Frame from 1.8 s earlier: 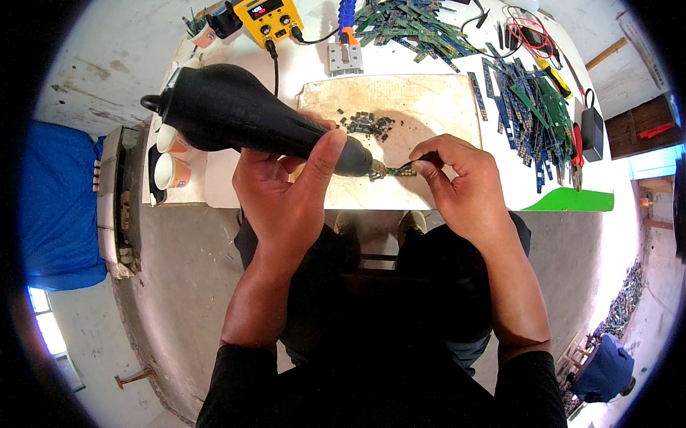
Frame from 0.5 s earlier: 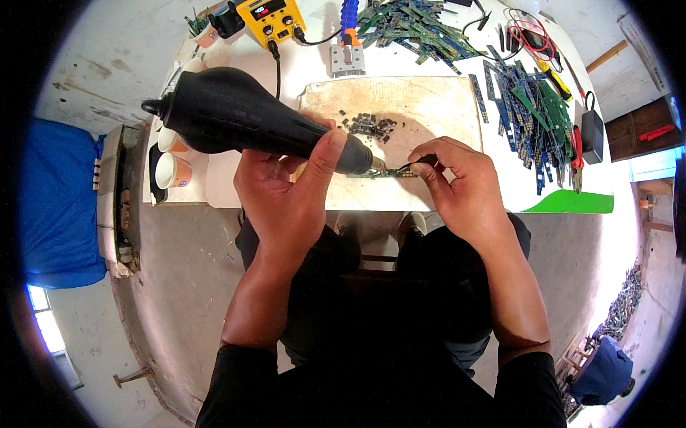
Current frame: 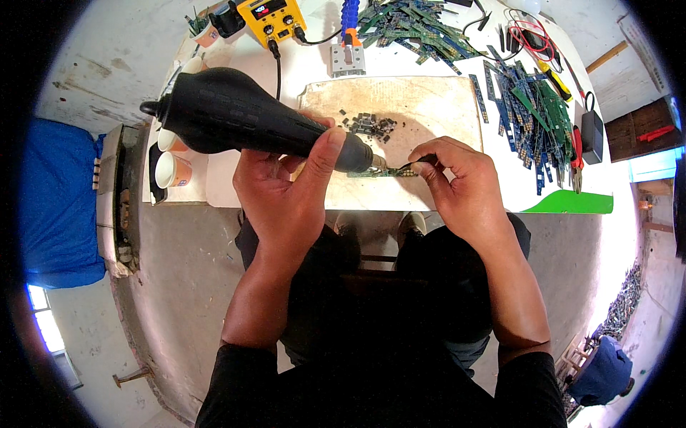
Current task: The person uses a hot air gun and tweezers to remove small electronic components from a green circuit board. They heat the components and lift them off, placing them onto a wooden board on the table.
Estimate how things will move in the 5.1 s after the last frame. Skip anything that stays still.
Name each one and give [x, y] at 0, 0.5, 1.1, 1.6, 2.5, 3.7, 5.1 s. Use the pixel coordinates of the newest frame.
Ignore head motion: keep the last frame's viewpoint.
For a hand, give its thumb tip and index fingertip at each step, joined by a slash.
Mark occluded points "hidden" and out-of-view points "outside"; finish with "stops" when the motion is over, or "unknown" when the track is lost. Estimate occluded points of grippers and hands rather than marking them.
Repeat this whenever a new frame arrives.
black hot air gun: [257, 119] [257, 119] [261, 119] [257, 124] [274, 122] stops
left hand: [334, 137]/[309, 114] [333, 136]/[309, 114] [335, 136]/[312, 114] [332, 136]/[311, 120] [352, 145]/[331, 122] [353, 143]/[327, 115] [352, 142]/[327, 115]
right hand: [422, 169]/[417, 159] [422, 168]/[419, 157] [423, 169]/[418, 157] [425, 164]/[422, 153] [435, 168]/[432, 158] stops

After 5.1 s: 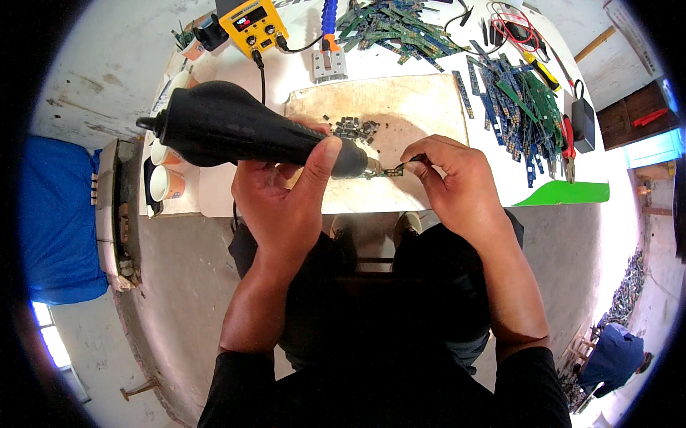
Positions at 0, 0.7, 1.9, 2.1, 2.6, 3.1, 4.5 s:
black hot air gun: [252, 132] [251, 131] [262, 138] [262, 137] [263, 136] stops
left hand: [330, 147]/[305, 123] [328, 145]/[301, 122] [337, 152]/[317, 127] [339, 151]/[318, 127] [341, 151]/[320, 126] [344, 153]/[323, 128] [343, 147]/[323, 127]
right hand: [416, 169]/[411, 159] [418, 170]/[409, 160] [431, 169]/[428, 159] [429, 168]/[426, 159] stops

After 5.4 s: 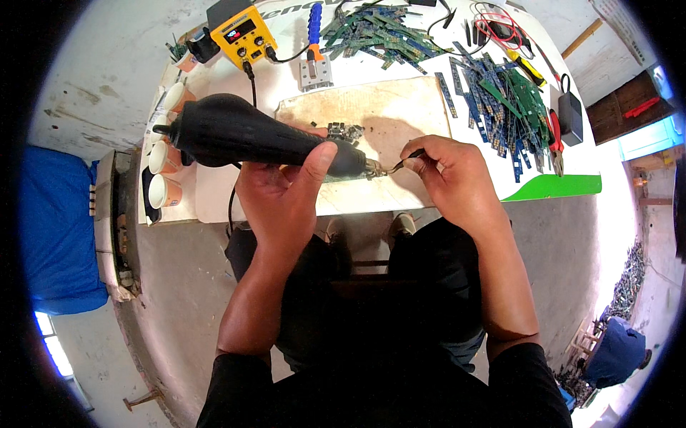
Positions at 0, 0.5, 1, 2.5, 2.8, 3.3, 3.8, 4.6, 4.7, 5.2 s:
black hot air gun: [260, 138] [259, 134] [259, 131] [262, 126] [261, 126] [264, 126] [263, 133] [264, 133] [265, 133] [242, 139]
black curved tweezers: [407, 158] [406, 158] [407, 155] [408, 155] [407, 157] [405, 158] [405, 158] [404, 157] [404, 158] [404, 141]
left hand: [325, 150]/[306, 132] [322, 144]/[303, 129] [322, 143]/[301, 130] [321, 139]/[309, 126] [320, 138]/[306, 124] [326, 140]/[306, 124] [321, 141]/[303, 126] [328, 145]/[305, 125] [329, 145]/[305, 125] [298, 138]/[277, 125]
right hand: [412, 163]/[411, 157] [412, 162]/[411, 154] [411, 158]/[409, 151] [416, 159]/[412, 150] [414, 160]/[411, 151] [412, 163]/[408, 155] [410, 164]/[407, 155] [412, 163]/[407, 154] [412, 162]/[407, 154] [408, 146]/[406, 137]

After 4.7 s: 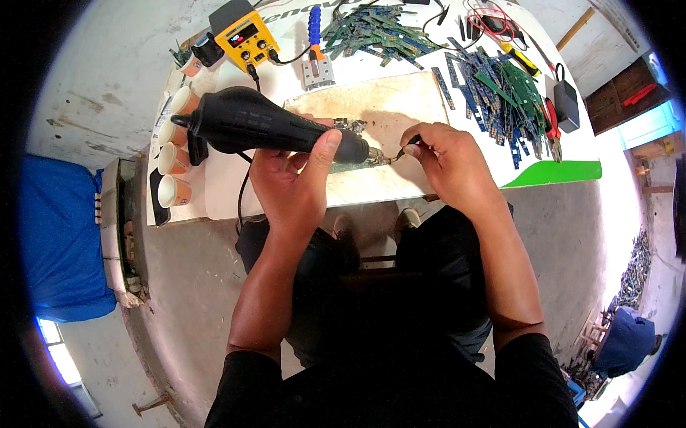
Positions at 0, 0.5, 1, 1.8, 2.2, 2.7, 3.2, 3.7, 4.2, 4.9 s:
black hot air gun: [273, 127] [252, 134] [229, 133] [229, 139] [221, 144] [228, 140] [235, 145] [238, 144] [225, 147] [212, 154]
black curved tweezers: [406, 148] [406, 132] [399, 127] [385, 152] [379, 143] [433, 16] [550, 74] [526, 95] [496, 120] hidden
bright green circuit board strip: hidden hidden hidden hidden hidden hidden hidden hidden [447, 123] [379, 166]
left hand: [334, 136]/[311, 118] [305, 131]/[285, 119] [269, 124]/[257, 122] [270, 133]/[262, 130] [257, 130]/[252, 131] [257, 125]/[255, 127] [263, 131]/[256, 128] [259, 134]/[255, 128] [245, 138]/[243, 132] [239, 136]/[232, 135]
right hand: [414, 152]/[410, 144] [410, 137]/[407, 128] [400, 134]/[400, 126] [391, 158]/[388, 151] [385, 145]/[382, 140] [434, 17]/[438, 14] [550, 72]/[546, 72] [515, 108]/[514, 102] [474, 137]/[478, 135] [409, 163]/[407, 155]

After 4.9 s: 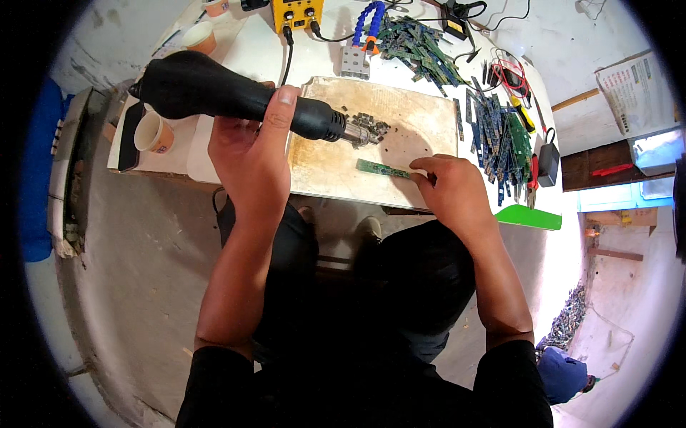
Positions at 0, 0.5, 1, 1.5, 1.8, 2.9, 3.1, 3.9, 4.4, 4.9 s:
black hot air gun: [241, 100] [245, 108] [249, 116] [256, 117] [261, 116] [297, 118] [302, 120] [294, 118] stops
black curved tweezers: hidden hidden [418, 198] [443, 192] [478, 159] [461, 141] [462, 142] [445, 149] stops
left hand: [287, 92]/[270, 88] [278, 98]/[263, 89] [262, 100]/[248, 83] [288, 112]/[257, 93] [292, 116]/[261, 94] [345, 135]/[316, 104] [347, 135]/[318, 104] [346, 136]/[318, 105] [346, 137]/[320, 106] [351, 141]/[327, 110]
right hand: [418, 176]/[417, 168] [418, 183]/[418, 183] [417, 190]/[414, 188] [426, 178]/[425, 167] [468, 153]/[466, 139] [465, 141]/[468, 128] [469, 140]/[472, 125] [449, 151]/[449, 139] stops

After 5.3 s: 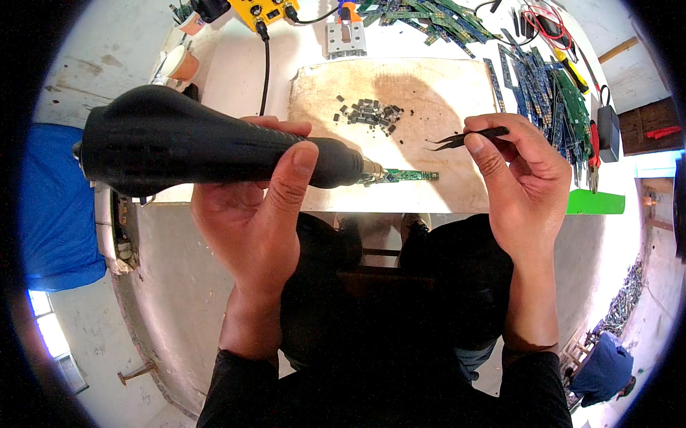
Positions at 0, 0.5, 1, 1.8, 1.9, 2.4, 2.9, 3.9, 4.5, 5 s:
black hot air gun: [226, 150] [231, 148] [215, 150] [206, 144] [206, 145] [204, 143] [205, 142] [206, 142] [202, 143] [195, 156]
black curved tweezers: [466, 137] [462, 140] [454, 145] [406, 160] [406, 159] [403, 159] [403, 159] [400, 162] [400, 161] [367, 154]
left hand: [311, 152]/[268, 120] [315, 155]/[281, 122] [283, 145]/[248, 121] [279, 146]/[243, 117] [279, 146]/[243, 117] [277, 146]/[237, 112] [280, 144]/[243, 115] [284, 143]/[252, 121] [277, 146]/[256, 123] [241, 153]/[219, 134]
right hand: [471, 142]/[471, 126] [468, 139]/[471, 123] [456, 148]/[460, 132] [406, 166]/[404, 154] [407, 164]/[403, 154] [402, 166]/[401, 152] [401, 167]/[402, 155] [402, 168]/[399, 157] [402, 169]/[399, 156] [364, 159]/[359, 147]

